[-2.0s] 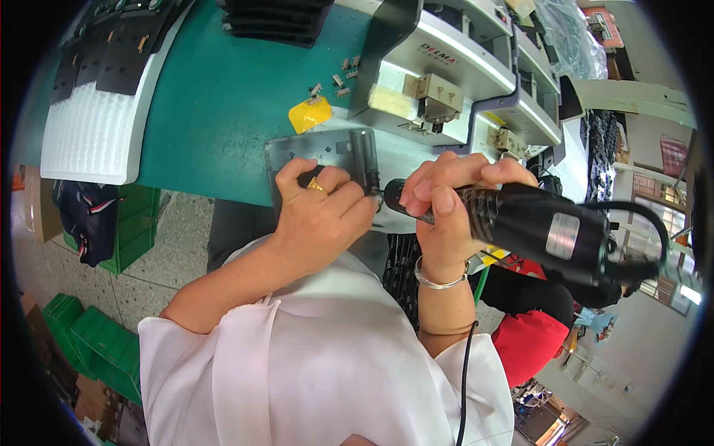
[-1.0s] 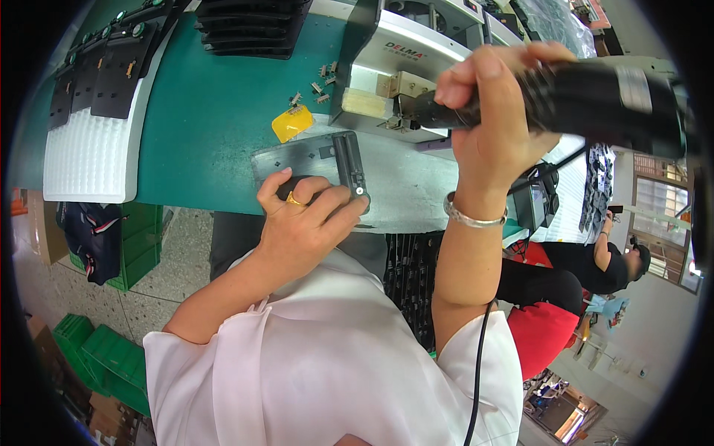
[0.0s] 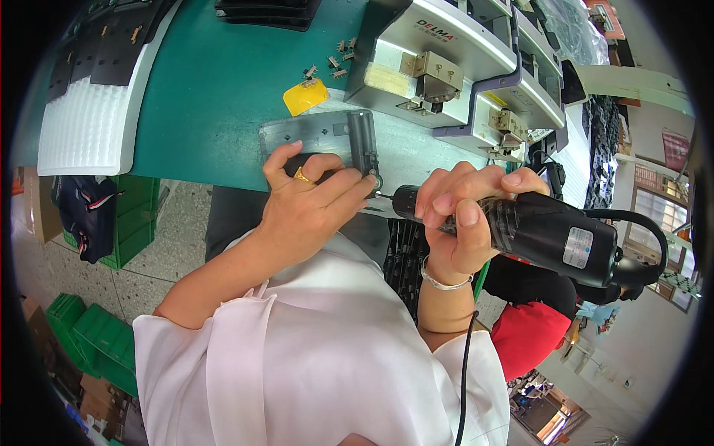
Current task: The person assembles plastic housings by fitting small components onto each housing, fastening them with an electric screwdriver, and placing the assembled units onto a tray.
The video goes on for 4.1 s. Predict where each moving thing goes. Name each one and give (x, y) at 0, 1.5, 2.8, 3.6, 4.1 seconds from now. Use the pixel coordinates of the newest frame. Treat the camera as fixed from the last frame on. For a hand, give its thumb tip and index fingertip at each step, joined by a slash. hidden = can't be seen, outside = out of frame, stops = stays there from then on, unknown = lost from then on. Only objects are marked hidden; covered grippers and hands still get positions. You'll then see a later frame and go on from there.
black electric screwdriver: (515, 229) (558, 251) (593, 222) (549, 231) (544, 237)
right hand: (471, 208)/(515, 169) (552, 232)/(584, 218) (589, 180)/(612, 186) (570, 220)/(592, 191) (555, 227)/(586, 197)

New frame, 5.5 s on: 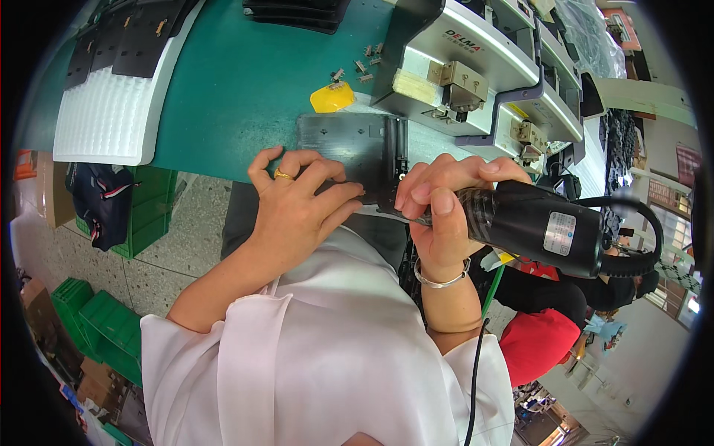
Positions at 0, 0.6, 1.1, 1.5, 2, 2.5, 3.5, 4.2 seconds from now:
black electric screwdriver: (508, 221) (466, 227) (603, 249) (604, 236) (604, 231) (619, 204) (490, 231) (470, 235)
black plastic housing plate: (351, 159) (341, 154) (351, 156) (349, 158) (349, 156) (355, 154) (372, 156) (378, 161)
left hand: (351, 207)/(352, 194) (347, 205)/(347, 191) (355, 202)/(356, 192) (352, 205)/(354, 194) (352, 203)/(354, 192) (353, 209)/(355, 190) (363, 211)/(361, 194) (345, 207)/(359, 141)
right hand: (437, 188)/(494, 161) (372, 192)/(434, 167) (612, 217)/(628, 223) (601, 195)/(622, 200) (605, 194)/(623, 201) (598, 161)/(620, 166) (435, 201)/(496, 172) (396, 194)/(461, 184)

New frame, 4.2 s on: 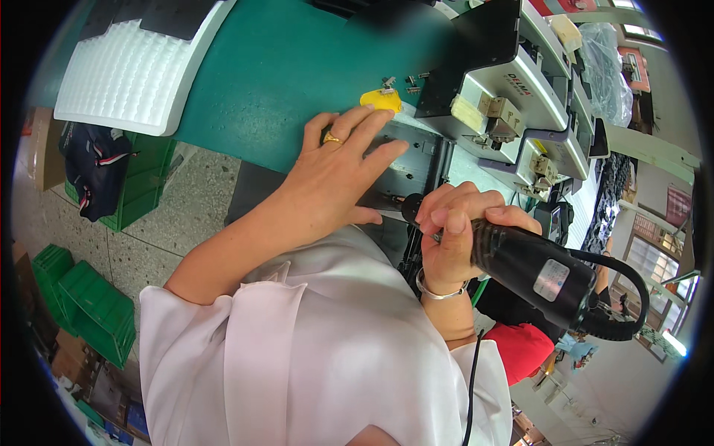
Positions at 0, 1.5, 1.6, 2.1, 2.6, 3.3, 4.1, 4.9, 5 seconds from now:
black electric screwdriver: (504, 254) (534, 259) (533, 256) (535, 255) (536, 249) (594, 226) (609, 164) (557, 239) (555, 237)
black plastic housing plate: (402, 169) outside outside outside outside outside hidden hidden hidden
black plastic housing plate: (181, 13) (181, 13) (181, 13) (181, 13) (181, 13) (186, 22) (392, 171) stops
left hand: (371, 210)/(400, 152) outside outside unknown
right hand: (451, 213)/(499, 211) (524, 240)/(540, 229) (522, 237)/(538, 227) (527, 236)/(543, 223) (531, 229)/(552, 211) (597, 192)/(615, 190) (585, 125)/(607, 113) (539, 209)/(568, 197) (536, 207)/(565, 195)

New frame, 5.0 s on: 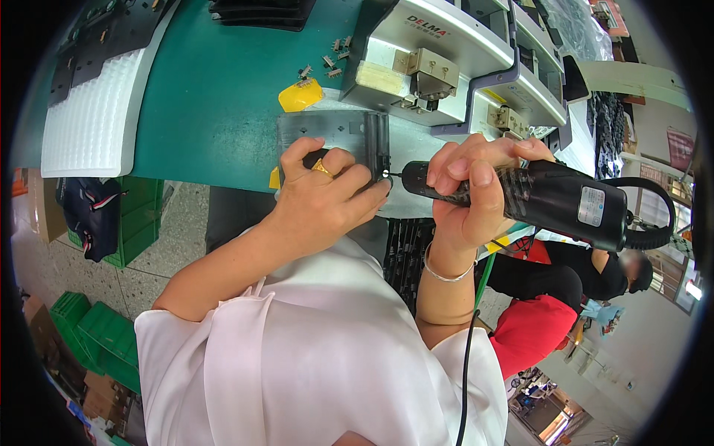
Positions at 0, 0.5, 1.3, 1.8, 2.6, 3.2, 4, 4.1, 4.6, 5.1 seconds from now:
black electric screwdriver: (522, 195) (511, 214) (576, 158) (582, 105) (582, 143) (553, 204) (508, 239) (510, 228) (546, 249) (590, 224)
left hand: (370, 202)/(383, 189) (368, 209)/(380, 191) (354, 199)/(379, 190) stops
right hand: (483, 160)/(528, 140) (441, 164)/(496, 161) (561, 102)/(596, 106) (530, 57)/(570, 48) (552, 83)/(587, 83) (530, 183)/(567, 147) (462, 208)/(513, 193) (463, 202)/(512, 189) (539, 229)/(573, 217) (595, 185)/(617, 192)

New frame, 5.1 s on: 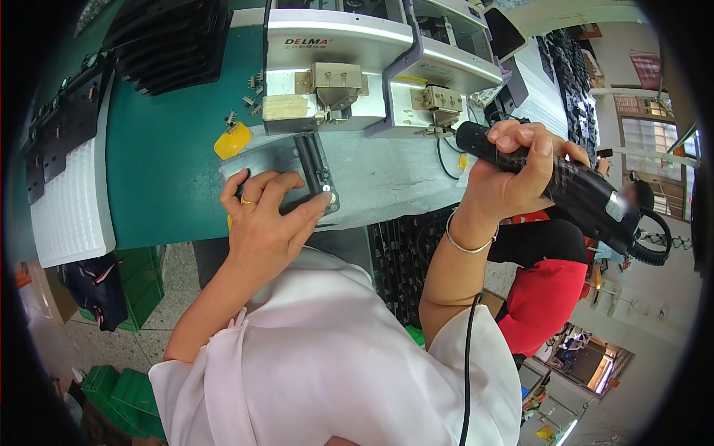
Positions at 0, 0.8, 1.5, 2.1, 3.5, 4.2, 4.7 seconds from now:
black electric screwdriver: (554, 182) (532, 176) (409, 213) (394, 231) (561, 123) (390, 232) (363, 233)
left hand: (311, 217)/(325, 203) (284, 236)/(276, 208) (287, 236)/(287, 222) (288, 234)/(287, 217) (291, 234)/(286, 216) (296, 234)/(290, 217) (297, 232)/(290, 214)
right hand: (547, 137)/(577, 137) (526, 148)/(550, 122) (321, 199)/(377, 152) (299, 218)/(353, 180) (533, 83)/(559, 88) (326, 220)/(391, 169) (293, 218)/(362, 160)

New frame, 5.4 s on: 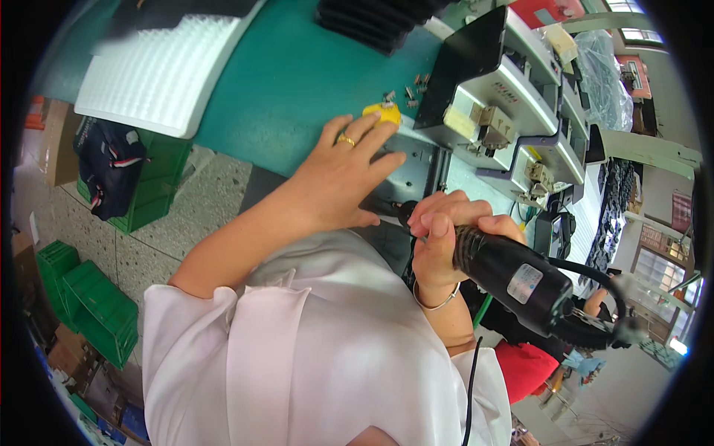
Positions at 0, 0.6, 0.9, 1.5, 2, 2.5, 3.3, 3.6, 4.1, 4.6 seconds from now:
black electric screwdriver: (491, 262) (552, 277) (543, 269) (535, 260) (529, 249) (528, 246) (523, 242) (519, 235) (515, 231) (522, 221)
black plastic housing plate: (396, 175) (340, 101) outside outside outside outside outside outside outside outside
left hand: (369, 215)/(398, 159) (257, 178)/(292, 107) outside outside outside outside outside outside outside outside
right hand: (435, 218)/(487, 220) (561, 265)/(578, 249) (540, 252)/(562, 236) (527, 238)/(547, 228) (519, 229)/(544, 217) (515, 225)/(541, 212) (507, 219)/(535, 203) (504, 212)/(530, 198) (501, 209)/(528, 194) (512, 200)/(536, 183)

